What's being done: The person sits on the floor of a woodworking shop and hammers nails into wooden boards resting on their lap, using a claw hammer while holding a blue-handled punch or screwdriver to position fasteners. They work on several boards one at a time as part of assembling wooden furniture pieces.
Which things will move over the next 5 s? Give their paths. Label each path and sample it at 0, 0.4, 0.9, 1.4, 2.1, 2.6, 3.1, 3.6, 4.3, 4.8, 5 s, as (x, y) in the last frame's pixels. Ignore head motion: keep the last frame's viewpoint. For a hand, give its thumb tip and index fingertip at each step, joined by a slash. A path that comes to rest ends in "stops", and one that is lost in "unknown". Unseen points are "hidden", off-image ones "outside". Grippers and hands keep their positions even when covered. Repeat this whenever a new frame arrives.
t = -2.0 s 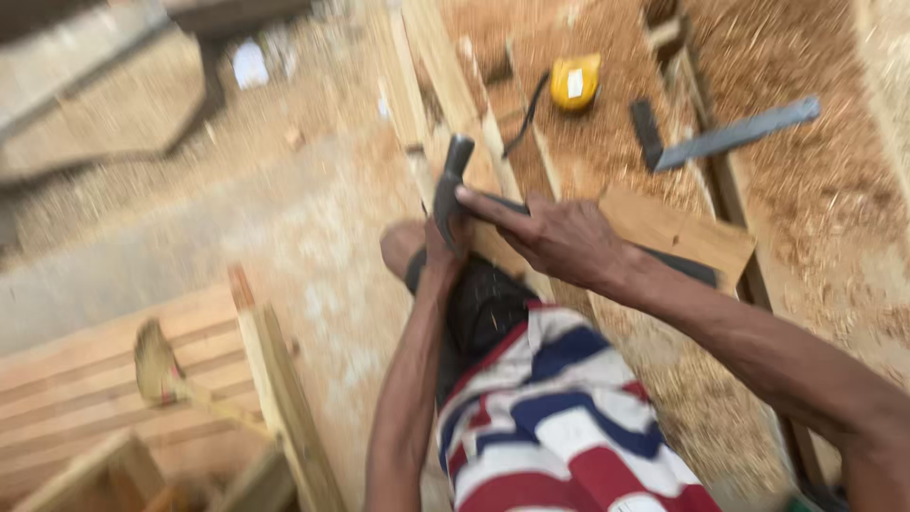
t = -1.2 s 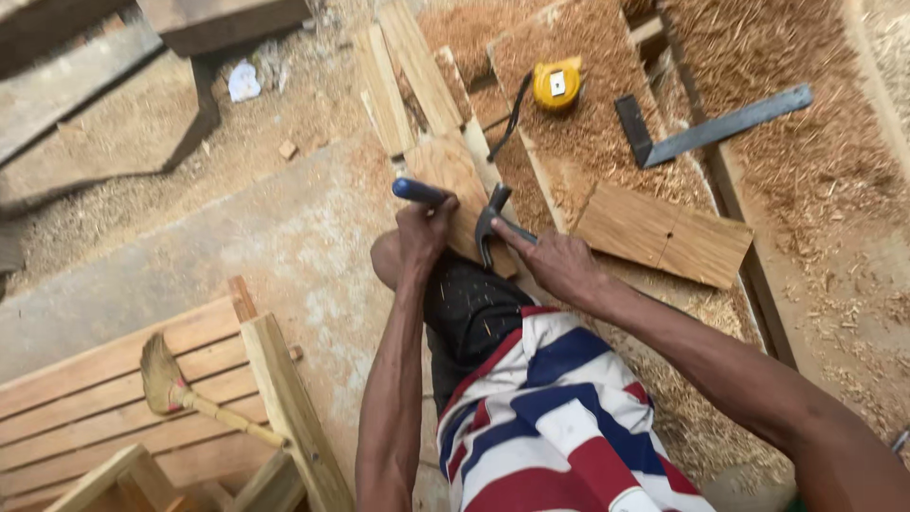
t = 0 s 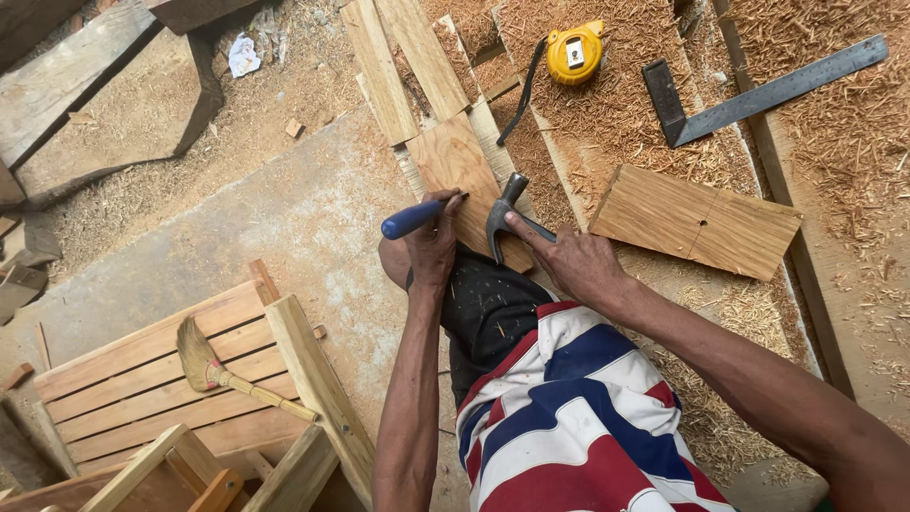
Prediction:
black claw hammer: (540, 232) (541, 234) (548, 224) (502, 211) (557, 224) (548, 234) (551, 236) (511, 249) (514, 203) (547, 221) (546, 221)
blue-handled chisel: (422, 215) (425, 215) (442, 202) (462, 205) (488, 208) (419, 182) (435, 181) (439, 185) (444, 191) (396, 193) (415, 193)
left hand: (457, 202)/(457, 194) (456, 202)/(458, 194) (465, 194)/(460, 190) (473, 190)/(473, 182) (467, 205)/(478, 189) (453, 186)/(454, 184) (461, 190)/(462, 184) (449, 193)/(454, 186) (450, 186)/(453, 175) (435, 183)/(442, 177) (452, 188)/(453, 182)
right hand: (537, 256)/(510, 215) (539, 257)/(510, 217) (532, 252)/(512, 205) (481, 247)/(427, 204) (568, 244)/(523, 210) (560, 258)/(517, 221) (551, 259)/(521, 224) (484, 292)/(466, 259) (513, 239)/(475, 190) (559, 239)/(518, 210) (555, 243)/(517, 211)

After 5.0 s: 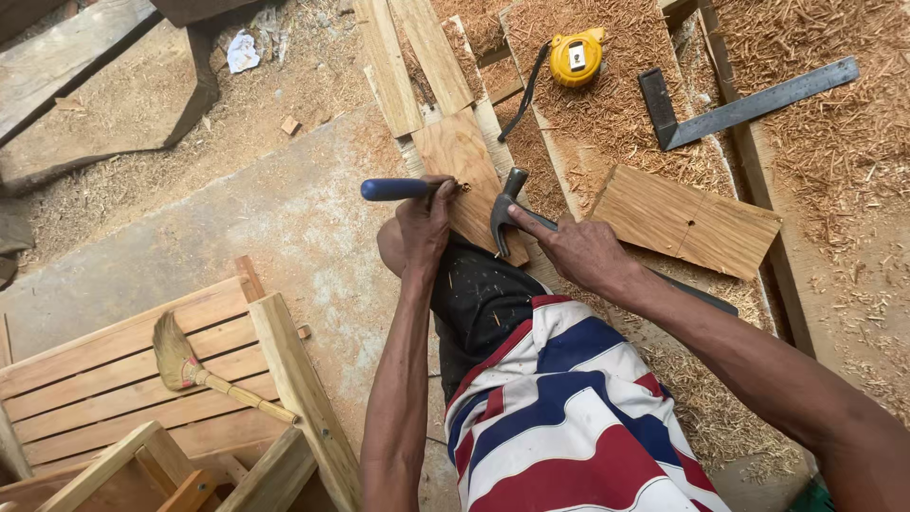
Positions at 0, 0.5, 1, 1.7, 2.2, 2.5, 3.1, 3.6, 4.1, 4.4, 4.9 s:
black claw hammer: (540, 222) (544, 223) (542, 220) (495, 210) (501, 201) (522, 237) (536, 223) (538, 229) (539, 228) (537, 221) (504, 194)
blue-handled chisel: (414, 188) (422, 182) (434, 185) hidden hidden hidden (453, 193) (406, 177) (424, 193) (449, 184) hidden
left hand: (450, 184)/(452, 179) (453, 182)/(455, 178) (460, 184)/(460, 179) (473, 202)/(471, 190) (467, 193)/(463, 176) (463, 203)/(459, 182) (464, 195)/(470, 182) (444, 186)/(443, 178) (452, 195)/(449, 185) (466, 190)/(464, 184) (461, 200)/(462, 200)
right hand: (548, 243)/(512, 210) (541, 245)/(512, 209) (536, 245)/(512, 199) (479, 244)/(425, 196) (474, 230)/(425, 179) (481, 267)/(472, 247) (550, 240)/(507, 209) (531, 253)/(509, 216) (534, 251)/(510, 217) (530, 242)/(511, 194) (496, 233)/(456, 175)

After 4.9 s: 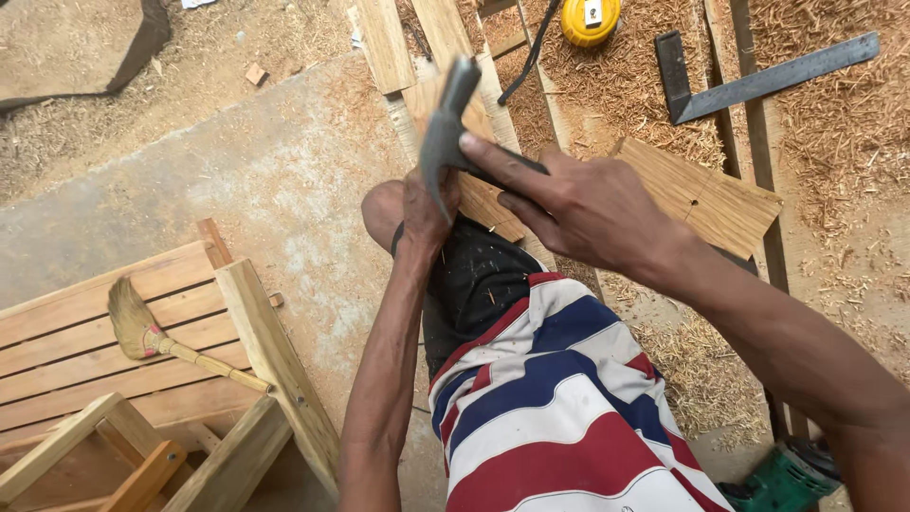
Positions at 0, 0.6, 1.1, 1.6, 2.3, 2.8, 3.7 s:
black claw hammer: (515, 165) (514, 155) (556, 157) (537, 207) (538, 210) (541, 209) (508, 174)
blue-handled chisel: hidden hidden (444, 150) (437, 140) (415, 155) (424, 161) hidden
left hand: (453, 167)/(453, 167) (451, 149)/(452, 142) (459, 147)/(460, 138) (458, 151)/(460, 143) (450, 156)/(447, 150) (455, 159)/(454, 154) (453, 157)/(444, 132)
right hand: (502, 207)/(464, 141) (494, 206)/(456, 142) (559, 186)/(570, 101) (542, 227)/(523, 181) (545, 229)/(525, 185) (545, 229)/(526, 186) (485, 222)/(437, 164)

